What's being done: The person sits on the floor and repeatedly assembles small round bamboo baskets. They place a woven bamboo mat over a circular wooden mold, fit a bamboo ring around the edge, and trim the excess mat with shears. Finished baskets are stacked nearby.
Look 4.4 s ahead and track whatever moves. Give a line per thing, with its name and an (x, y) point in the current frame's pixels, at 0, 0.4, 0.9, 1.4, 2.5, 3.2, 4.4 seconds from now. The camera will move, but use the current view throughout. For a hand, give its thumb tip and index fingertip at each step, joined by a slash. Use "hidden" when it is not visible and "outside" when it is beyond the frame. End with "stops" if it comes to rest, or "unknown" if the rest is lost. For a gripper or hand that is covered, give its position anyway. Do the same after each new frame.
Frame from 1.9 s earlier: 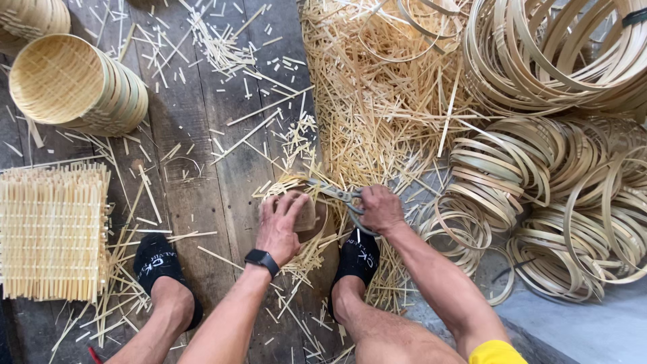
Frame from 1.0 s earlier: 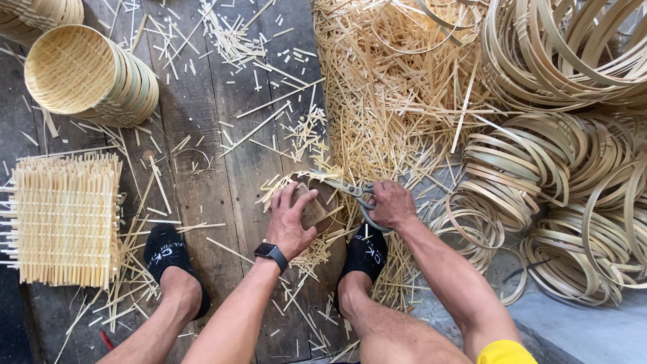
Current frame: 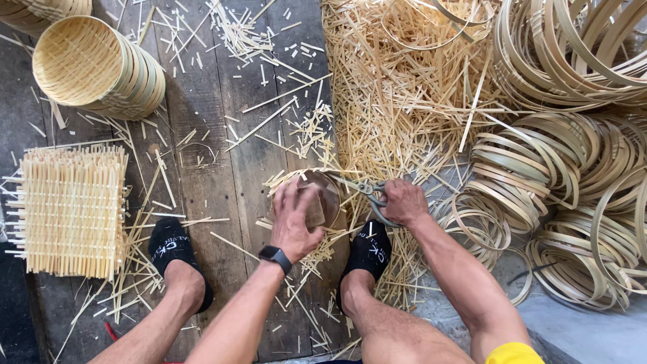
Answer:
metal shears: (366, 189) (362, 189) (361, 186) (360, 191) (351, 182) (380, 173) (394, 178)
small round bamboo basket: (306, 175) (307, 175) (306, 175) (304, 174) (302, 176) (311, 175) (316, 209)
left hand: (317, 231)/(314, 188) (317, 224)/(306, 181) (311, 226)/(305, 181) (319, 225)/(307, 187) (301, 231)/(320, 191) (314, 210)/(298, 179) (291, 206)/(281, 201)
right hand: (377, 199)/(390, 197) (375, 200)/(383, 190) (375, 200)/(383, 192) (372, 201)/(383, 196) (363, 196)/(375, 177) (383, 184)/(395, 191) (344, 208)/(344, 207)

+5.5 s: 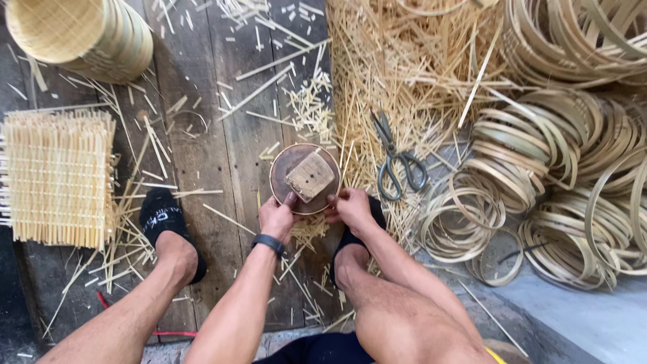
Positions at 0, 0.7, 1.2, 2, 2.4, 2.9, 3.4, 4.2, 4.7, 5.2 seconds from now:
round wooden mold with block handle: (305, 178) (310, 202) (307, 186) hidden hidden hidden (297, 174) (356, 192) (329, 213) (335, 211)
small round bamboo basket: (305, 179) (311, 183) (296, 170) (303, 181) (305, 184) (299, 177) (281, 169) (261, 184) (251, 139) outside
left hand: (293, 190)/(292, 187) (306, 184)/(301, 175) (285, 163)/(283, 155) (299, 173)/(284, 152) (309, 169)/(294, 148) (259, 155)/(278, 163) (260, 165)/(272, 155) (228, 160)/(220, 158) (261, 179)/(266, 161) (53, 40)/(63, 24)
right hand: (329, 195)/(330, 199) (320, 186)/(318, 171) (297, 204)/(318, 178) (306, 189)/(321, 144) (306, 188)/(324, 161) (310, 190)/(316, 167) (290, 199)/(316, 150) (365, 201)/(370, 177) (346, 221)/(344, 193) (356, 215)/(354, 187)

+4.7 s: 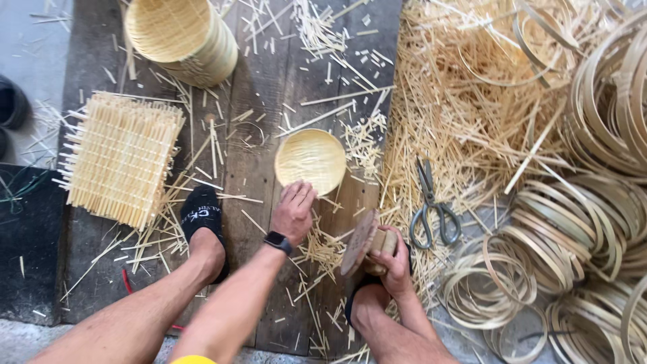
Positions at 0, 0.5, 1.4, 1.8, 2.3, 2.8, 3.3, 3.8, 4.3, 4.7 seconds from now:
round wooden mold with block handle: (366, 244) (370, 244) (369, 243) (325, 206) (327, 198) (327, 198) (327, 198) (327, 198) (327, 198) hidden
small round bamboo basket: (310, 162) (162, 6) (167, 17) stops
small batch of woven bamboo mats: (123, 160) (123, 160) (123, 160) (123, 160) (126, 150) (133, 104) (112, 136) (154, 170) (166, 179) (166, 179)
single woven bamboo mat: hidden hidden hidden hidden hidden hidden hidden (149, 166) (149, 123) (332, 197)
left hand: (306, 199)/(315, 183) (179, 51)/(190, 41) (215, 70)/(199, 43) (306, 182)/(308, 175) (159, 184)/(135, 178) (111, 131)/(108, 136) (170, 193)/(142, 169) (187, 213)/(151, 177) (152, 153)/(154, 169) (320, 247)/(331, 220)
right hand: (379, 256)/(381, 229) (389, 253)/(389, 226) (388, 248)/(384, 226) (363, 200)/(350, 198) (372, 230)/(364, 228) (378, 221)/(369, 220) (378, 224)/(369, 220) (376, 224)/(368, 221) (385, 215)/(374, 211) (367, 208)/(369, 198)

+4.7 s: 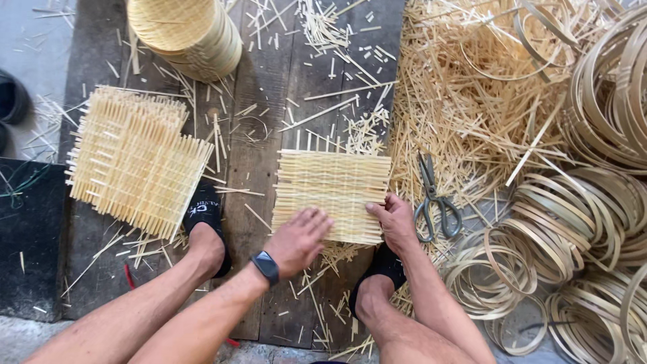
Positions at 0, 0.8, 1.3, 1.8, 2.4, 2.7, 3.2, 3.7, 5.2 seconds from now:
single woven bamboo mat: (332, 195) (318, 187) (333, 196) stops
thin bamboo ring: hidden hidden (534, 284) (416, 303) (380, 340) (357, 239) (370, 239) (355, 230) (348, 226)
left hand: (322, 244)/(333, 216) (293, 179)/(275, 159) (293, 170)/(282, 156) (374, 234)/(387, 235) (330, 203)/(333, 262) (286, 181)/(347, 195) (290, 201)/(380, 211) (305, 179)/(308, 200) (303, 183)/(311, 206)
right hand: (367, 204)/(369, 195) (442, 214)/(450, 207) (507, 294)/(508, 295) (435, 298)/(446, 264) (349, 267)/(350, 259) (430, 204)/(409, 199) (429, 204)/(404, 195) (433, 210)/(403, 223) (412, 203)/(397, 225)

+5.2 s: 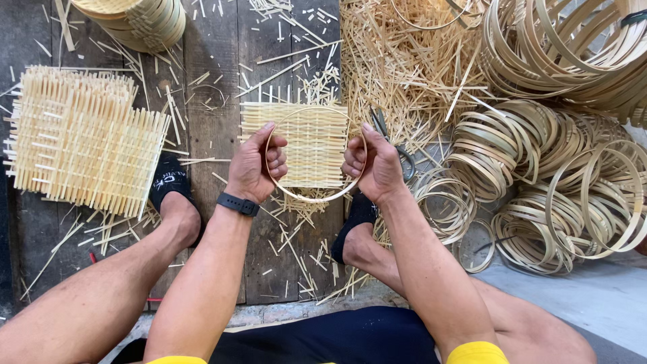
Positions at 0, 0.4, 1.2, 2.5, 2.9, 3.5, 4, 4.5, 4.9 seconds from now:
single woven bamboo mat: (295, 145) (295, 145) (295, 145) (295, 145) (295, 145) (306, 132) (299, 144) (312, 164) (268, 136)
thin bamboo ring: (315, 154) (325, 156) (296, 147) (299, 150) (299, 153) (306, 141) (298, 150) (304, 166) (294, 152)
left hand: (268, 118)/(279, 140) (276, 120)/(275, 151) (263, 144)/(259, 139) (266, 147)/(260, 144) (266, 139)/(264, 141) (299, 109)/(298, 112) (296, 111)/(292, 115) (303, 177)/(307, 168) (310, 170)/(276, 138)
right hand: (368, 124)/(358, 145) (377, 114)/(367, 134) (331, 141)/(332, 135) (332, 145)/(335, 140) (319, 153)/(327, 133) (288, 171)/(293, 142) (312, 103)/(307, 127) (419, 168)/(426, 170) (381, 176)/(394, 163)

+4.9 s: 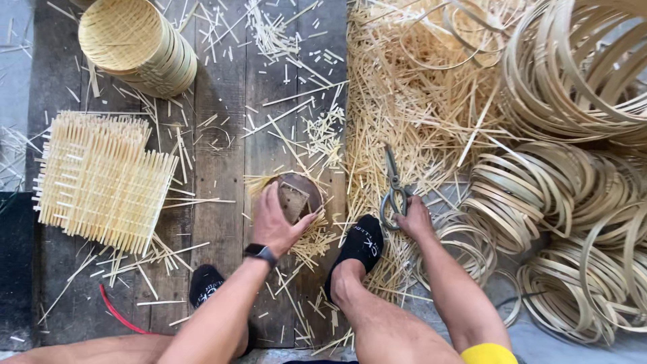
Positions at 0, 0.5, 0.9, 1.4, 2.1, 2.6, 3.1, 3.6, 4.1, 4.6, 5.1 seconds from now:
metal shears: (394, 188) (390, 197) (368, 185) (369, 182) (365, 180) (375, 179) (366, 186) (366, 185) (362, 180) (362, 179) (411, 167)
round wooden mold with block handle: (294, 199) (323, 185) (318, 184) (318, 183) (323, 183) (320, 188) (316, 186) (317, 187) (318, 185) (325, 187) (330, 192)
single woven bamboo mat: (265, 188) (317, 156) (317, 151) (317, 155) (313, 159) (315, 160) (318, 161) (320, 158) (327, 158) (336, 162) (335, 167)
thin bamboo ring: (294, 199) (321, 185) (317, 184) (316, 182) (321, 183) (317, 187) (314, 185) (316, 187) (318, 185) (324, 187) (329, 192)
left hand: (310, 217)/(277, 186) (321, 209)/(327, 164) (333, 199)/(314, 160) (331, 206)/(317, 158) (328, 202)/(316, 159) (320, 206)/(324, 162) (334, 204)/(320, 166) (324, 209)/(332, 179) (334, 199)/(311, 159) (331, 202)/(329, 162) (322, 175)/(301, 163)
right hand: (394, 216)/(409, 201) (387, 212)/(402, 196) (380, 194)/(389, 193) (386, 188)/(394, 184) (383, 189)/(389, 180) (381, 194)/(399, 180) (379, 195)/(388, 189) (378, 197)/(390, 186) (369, 195)/(386, 179) (370, 194)/(388, 176) (399, 193)/(428, 181)

